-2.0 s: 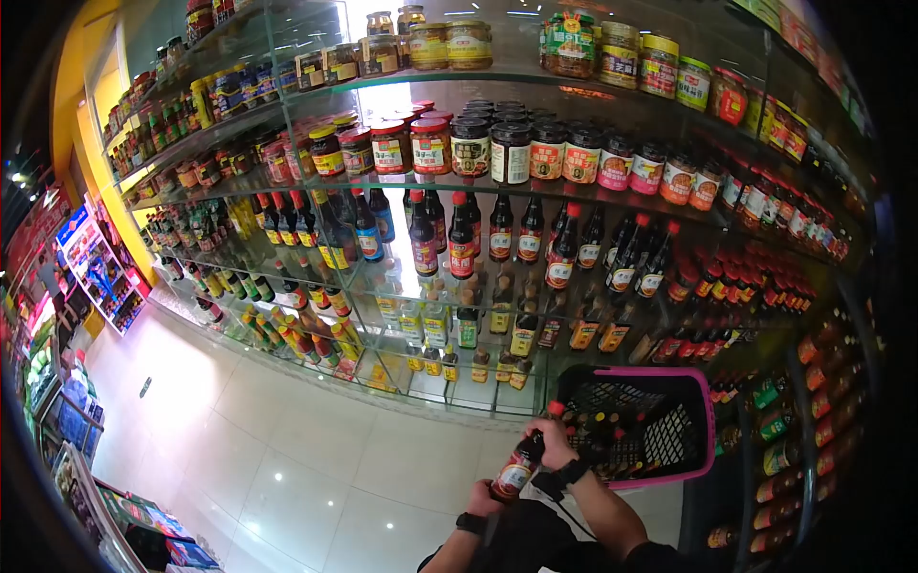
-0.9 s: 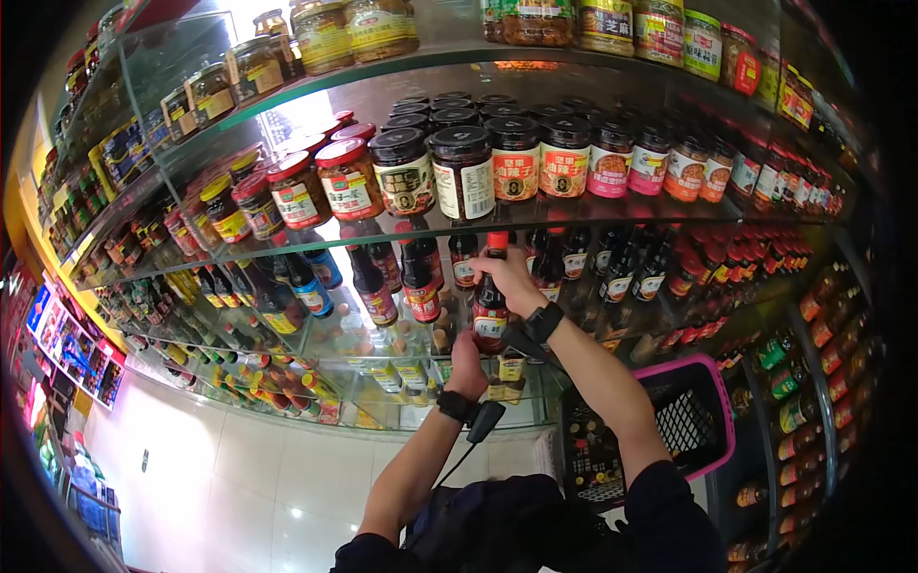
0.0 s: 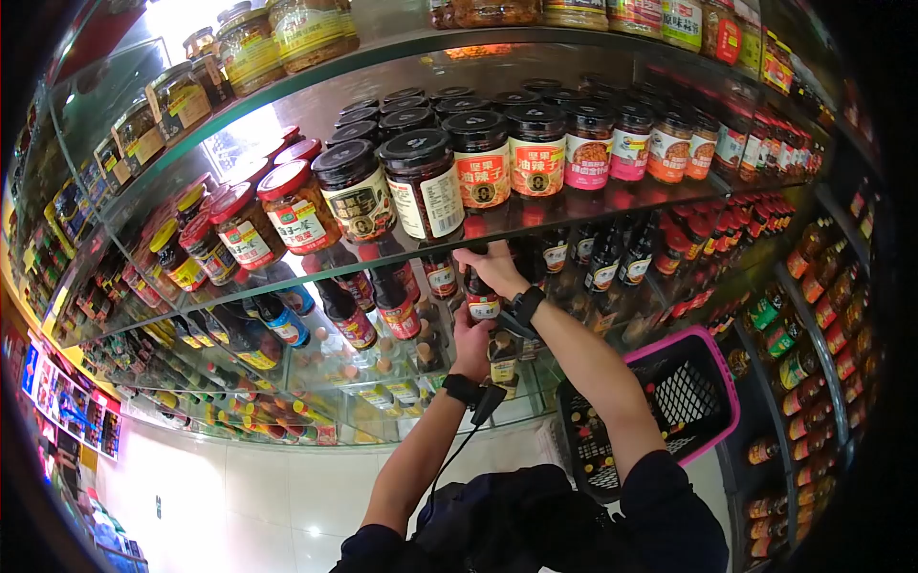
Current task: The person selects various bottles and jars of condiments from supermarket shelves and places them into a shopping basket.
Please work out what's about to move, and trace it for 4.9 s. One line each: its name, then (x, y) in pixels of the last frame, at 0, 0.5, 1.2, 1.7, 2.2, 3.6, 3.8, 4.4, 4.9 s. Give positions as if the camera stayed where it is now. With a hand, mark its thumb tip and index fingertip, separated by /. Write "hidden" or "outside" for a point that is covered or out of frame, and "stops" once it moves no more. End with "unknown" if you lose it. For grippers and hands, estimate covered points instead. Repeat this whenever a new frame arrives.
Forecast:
left hand: (492, 318)/(480, 295) (497, 314)/(477, 294) (499, 303)/(483, 282) (475, 324)/(462, 312) (444, 430)/(447, 428) (620, 469)/(623, 470) (645, 448)/(648, 447) (652, 454)/(651, 454) (655, 440)/(655, 440)
right hand: (458, 249)/(466, 254) (467, 263)/(478, 244) (512, 304)/(506, 292) (517, 312)/(510, 306) (537, 420)/(529, 421) (691, 444)/(685, 445) (717, 404)/(713, 407) (677, 409)/(677, 410) (666, 412)/(668, 415)

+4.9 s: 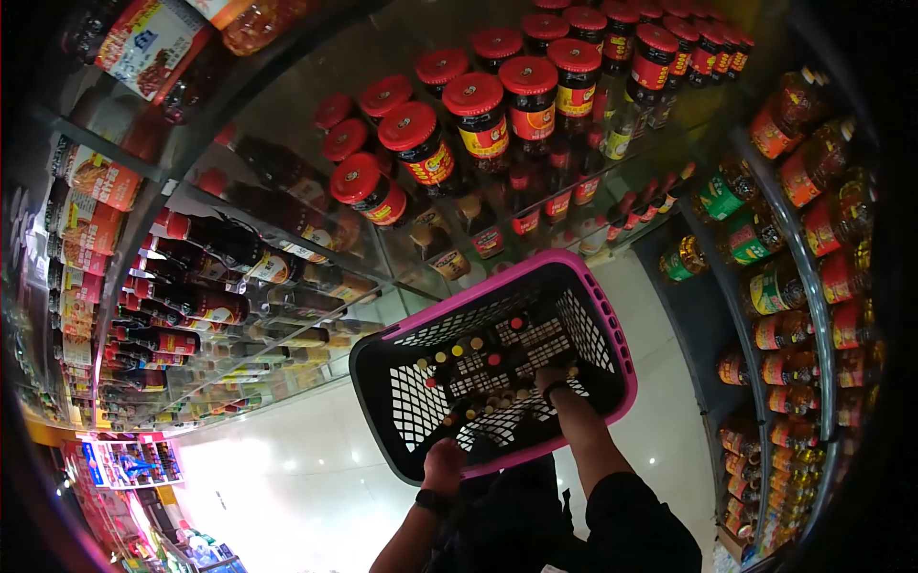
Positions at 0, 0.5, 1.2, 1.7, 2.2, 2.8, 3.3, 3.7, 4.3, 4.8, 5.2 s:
dark seasoning bottle with yellow label and red-orange neck: (545, 384) (542, 396) (474, 451) (473, 465) (453, 480) (369, 535) (307, 546) (259, 520) (217, 499) (173, 479) (136, 461)
left hand: (455, 453)/(455, 451) (474, 423)/(470, 433) (436, 440)/(454, 438) (411, 450)/(427, 441) (421, 485)/(430, 471) (357, 541)/(359, 528) (301, 547)/(303, 538) (259, 525)/(253, 521) (218, 505)/(211, 499) (178, 484)/(177, 477) (144, 468)/(142, 459)
right hand: (539, 376)/(544, 380) (543, 365)/(565, 382) (538, 405)/(532, 423) (547, 433)/(535, 446) (506, 443)/(497, 455) (400, 520)/(393, 527) (296, 516)/(300, 526) (247, 488)/(248, 498) (205, 466)/(206, 475) (154, 452)/(158, 461) (115, 434)/(118, 445)

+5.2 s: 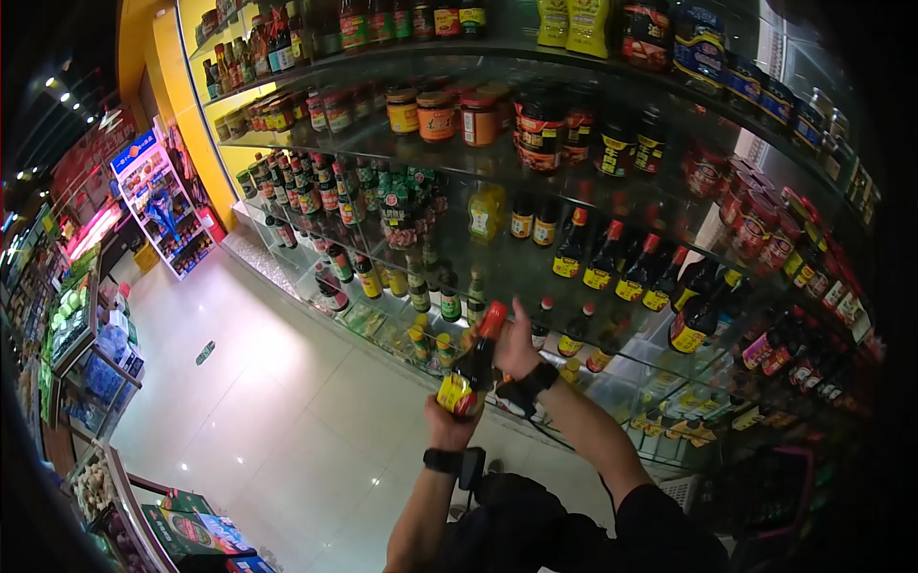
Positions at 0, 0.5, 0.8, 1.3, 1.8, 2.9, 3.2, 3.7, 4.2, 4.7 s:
dark seasoning bottle with yellow label and red-orange neck: (469, 371) (470, 291) (511, 280) (596, 305) (629, 308) (636, 293) (636, 292) (648, 287) (653, 295) (653, 295)
left hand: (442, 388)/(462, 372) (443, 289)/(462, 279) (486, 260)/(503, 257) (572, 276)/(584, 281) (620, 297)/(626, 298) (632, 296)/(631, 290) (633, 296)/(633, 288) (627, 301)/(629, 295) (612, 302)/(615, 300) (513, 427)/(518, 429)
right hand: (517, 296)/(490, 312) (516, 216)/(498, 228) (572, 221)/(552, 225) (667, 249)/(641, 250) (687, 239)/(669, 247) (682, 236)/(667, 243) (682, 236)/(672, 241) (684, 241)/(694, 223) (692, 283)/(693, 279) (617, 432)/(615, 430)

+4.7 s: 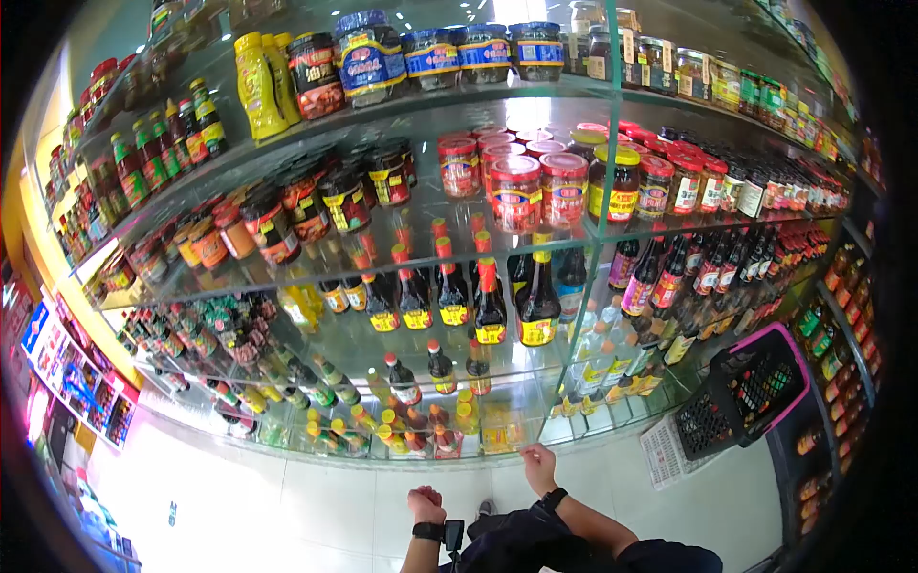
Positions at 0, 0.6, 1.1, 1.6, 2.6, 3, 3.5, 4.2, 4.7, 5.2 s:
dark seasoning bottle with yellow label and red-orange neck: hidden hidden hidden (738, 407) (738, 407) (738, 407) (740, 405) (775, 347) (771, 351) (769, 380)
left hand: (418, 486)/(422, 487) (510, 547)/(515, 548) (669, 494)/(674, 493) (754, 443)/(757, 443) (763, 362)/(765, 362) (766, 363)/(763, 365) (765, 372)/(764, 376) (766, 353)/(768, 352) (781, 331)/(788, 332) (777, 356)/(783, 355)
right hand: (527, 449)/(523, 449) (631, 513)/(627, 513) (736, 497)/(734, 495) (790, 470)/(789, 467) (804, 344)/(802, 345) (774, 346)/(774, 344) (763, 383)/(762, 384) (797, 305)/(802, 308) (796, 291)/(796, 297) (800, 324)/(799, 331)

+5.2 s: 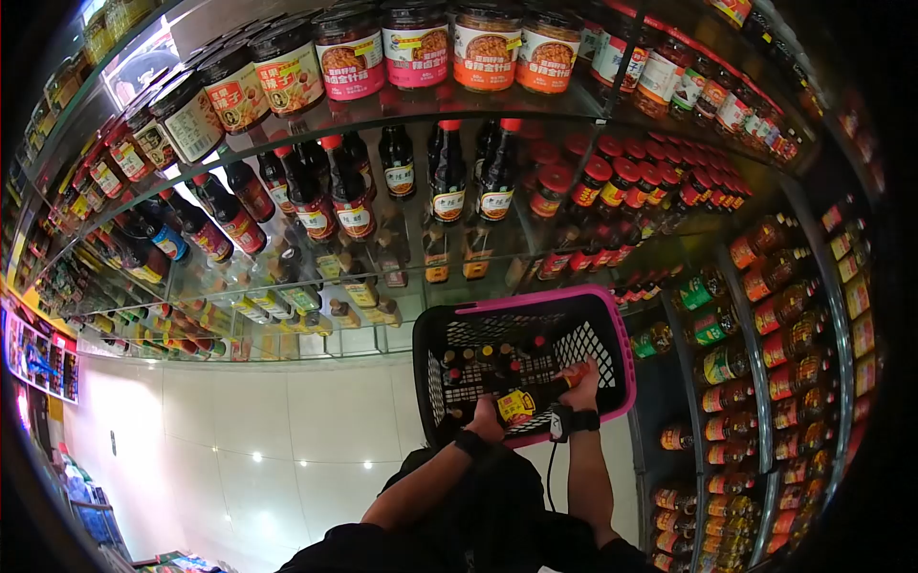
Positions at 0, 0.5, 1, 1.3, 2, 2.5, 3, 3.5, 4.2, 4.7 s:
dark seasoning bottle with yellow label and red-orange neck: (532, 397) (534, 410) (492, 439) (459, 437) (322, 462) (236, 457) (167, 416) (130, 375) (106, 280) (115, 259)
left hand: (496, 387)/(517, 389) (500, 416)/(523, 408) (471, 457)/(490, 447) (439, 463)/(458, 452) (268, 489)/(285, 482) (190, 486)/(199, 475) (141, 434)/(143, 420) (107, 384)/(110, 377) (78, 309)/(82, 301) (87, 282)/(94, 279)
right hand: (590, 351)/(582, 363) (594, 380)/(570, 388) (543, 394)/(523, 407) (496, 382)/(477, 403) (284, 433)/(270, 450) (178, 418)/(180, 432) (108, 364)/(110, 378) (75, 322)/(76, 335) (56, 245)/(58, 255) (62, 232)/(64, 244)

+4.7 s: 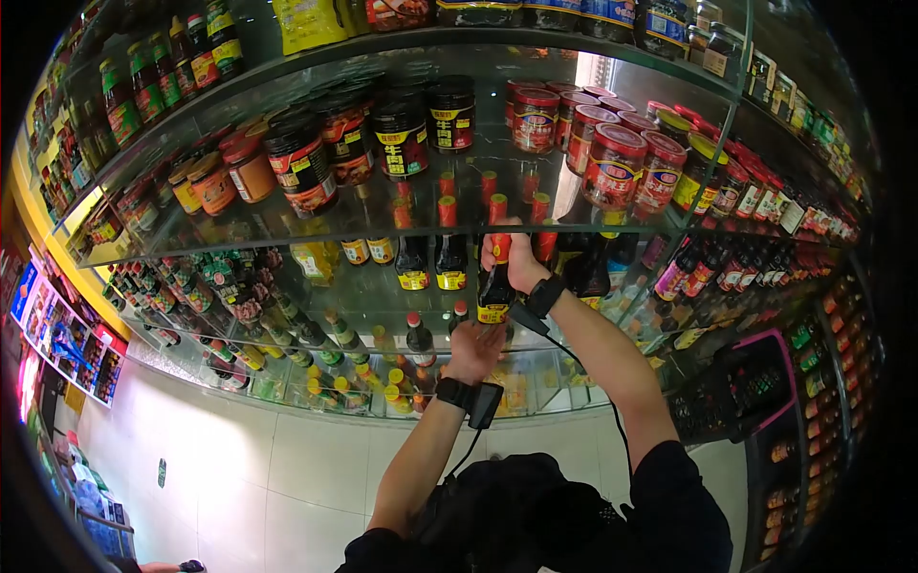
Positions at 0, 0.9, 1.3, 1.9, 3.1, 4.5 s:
left hand: (471, 317)/(491, 313) (482, 307)/(496, 305) (478, 316)/(491, 314) (454, 352)/(471, 347) (620, 459)/(624, 456) (773, 400)/(774, 403)
right hand: (502, 218)/(494, 241) (504, 214)/(497, 236) (501, 216)/(490, 225) (461, 291)/(443, 259) (655, 477)/(653, 474) (790, 423)/(788, 423)

